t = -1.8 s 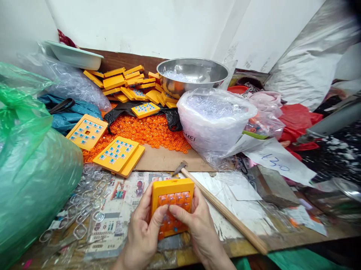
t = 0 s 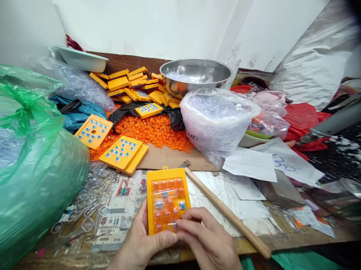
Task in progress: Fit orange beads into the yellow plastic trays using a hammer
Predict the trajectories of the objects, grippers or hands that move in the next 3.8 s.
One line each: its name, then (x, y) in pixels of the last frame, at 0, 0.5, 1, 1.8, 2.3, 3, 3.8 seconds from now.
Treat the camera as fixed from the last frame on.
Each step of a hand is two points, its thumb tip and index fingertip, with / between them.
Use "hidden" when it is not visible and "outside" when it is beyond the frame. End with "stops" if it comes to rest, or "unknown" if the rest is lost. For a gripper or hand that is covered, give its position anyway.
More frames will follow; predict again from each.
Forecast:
yellow tray with orange beads: (168, 202) (167, 202) (171, 201) (163, 201) (162, 200) (163, 204) (154, 221)
left hand: (178, 233)/(169, 202) (173, 223)/(164, 197) (176, 218)/(164, 201) (164, 215)/(159, 196) (163, 212)/(159, 196) (170, 220)/(158, 201) (145, 208)/(139, 190)
right hand: (184, 230)/(177, 225) (180, 231)/(178, 222) (183, 214)/(193, 210) (202, 111)/(205, 111) (183, 181)/(177, 174) (175, 212)/(178, 206) (164, 219)/(169, 198)

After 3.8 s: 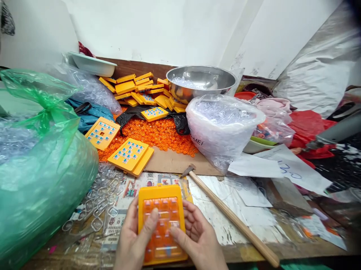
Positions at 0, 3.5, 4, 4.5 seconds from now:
yellow tray with orange beads: (162, 224) (126, 207) stops
yellow tray with blue studs: (128, 154) (174, 208) (173, 209) (185, 201)
left hand: (155, 210)/(146, 192) (168, 188)/(174, 174) (168, 183)/(171, 169) (167, 188)/(172, 177)

